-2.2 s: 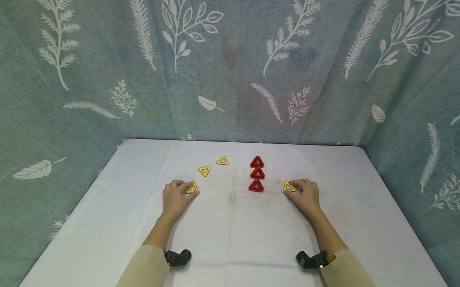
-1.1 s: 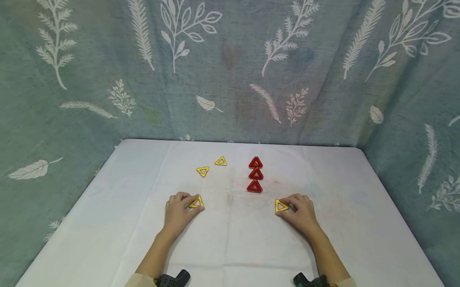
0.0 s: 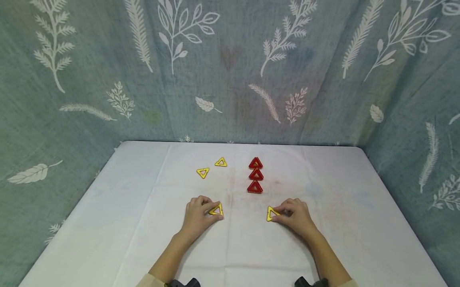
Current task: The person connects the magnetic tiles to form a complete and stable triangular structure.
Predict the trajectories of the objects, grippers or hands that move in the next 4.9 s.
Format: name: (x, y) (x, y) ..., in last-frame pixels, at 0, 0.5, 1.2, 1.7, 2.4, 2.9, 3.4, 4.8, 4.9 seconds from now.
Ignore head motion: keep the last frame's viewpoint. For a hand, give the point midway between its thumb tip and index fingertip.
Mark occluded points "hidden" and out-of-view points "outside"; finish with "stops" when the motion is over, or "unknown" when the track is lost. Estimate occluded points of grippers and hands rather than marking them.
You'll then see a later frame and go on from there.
yellow and red triangular magnetic tile: (218, 210) (233, 212) (247, 215) (250, 215) stops
yellow and red triangular magnetic tile: (272, 214) (267, 216) (260, 217) stops
yellow and red triangular magnetic tile: (203, 172) (203, 172) (203, 172) (203, 172) (203, 172) (203, 172) (203, 172) (214, 182) (216, 184)
left hand: (213, 209) (229, 212) (242, 215) (246, 215) (229, 206) (214, 196) (198, 180) (203, 182) (205, 184)
right hand: (263, 213) (259, 216) (253, 217) stops

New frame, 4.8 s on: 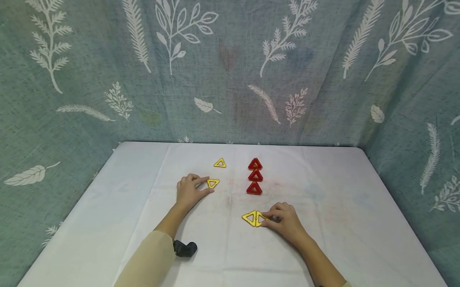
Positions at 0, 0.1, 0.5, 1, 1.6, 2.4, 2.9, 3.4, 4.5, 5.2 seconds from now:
yellow and red triangular magnetic tile: (213, 183) (215, 185) (219, 189) (227, 195) (237, 203) (244, 210) stops
left hand: (202, 183) (204, 185) (209, 189) (217, 195) (227, 203) (234, 209) (236, 208) (236, 209) (213, 176) (216, 162)

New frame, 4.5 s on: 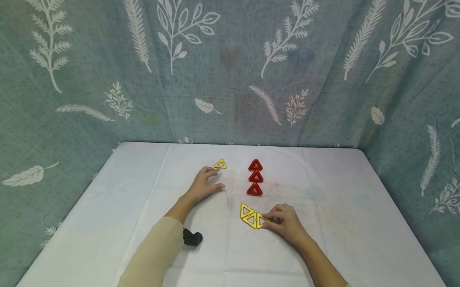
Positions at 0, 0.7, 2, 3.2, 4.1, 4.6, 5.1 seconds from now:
yellow and red triangular magnetic tile: (221, 164) (221, 164) (219, 184) (225, 211) (233, 221) (236, 224) (244, 227)
left hand: (214, 176) (217, 163) (215, 183) (222, 211) (229, 219) (230, 221) (238, 224)

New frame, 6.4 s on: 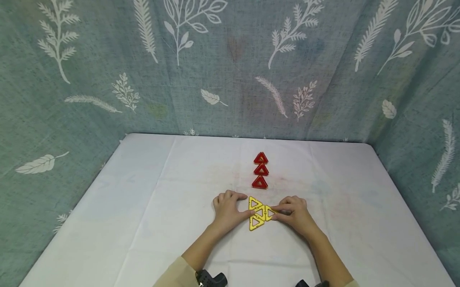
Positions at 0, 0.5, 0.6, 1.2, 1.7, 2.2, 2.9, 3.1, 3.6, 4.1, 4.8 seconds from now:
yellow and red triangular magnetic tile: (270, 213) (271, 215) (271, 215) (270, 216) (268, 213) (264, 212) (265, 213) (265, 213) (263, 213) (261, 210) (258, 211)
yellow and red triangular magnetic tile: (254, 203) (254, 206) (254, 206) (253, 208) (254, 210) (256, 211) (258, 212) (258, 212) (255, 213) stops
yellow and red triangular magnetic tile: (255, 222) (256, 225) (255, 226) (255, 227) (256, 227) (257, 226) (263, 227) (262, 228) (261, 226) (267, 220) (268, 218)
left hand: (242, 204) (243, 204) (243, 205) (242, 211) (243, 214) (246, 212) (249, 214) (250, 211) (248, 207) (247, 209) (248, 215)
right hand: (263, 213) (264, 216) (265, 216) (266, 215) (261, 215) (256, 213) (257, 211) (256, 211) (251, 222) (261, 220) (264, 218)

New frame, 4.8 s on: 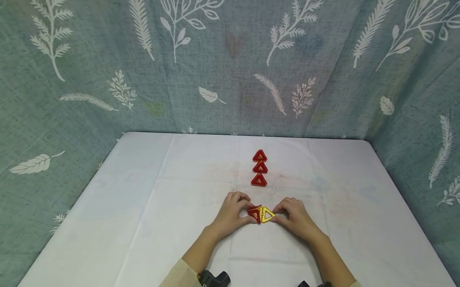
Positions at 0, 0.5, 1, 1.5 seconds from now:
right hand: (264, 215) (263, 213) (257, 213) (254, 213)

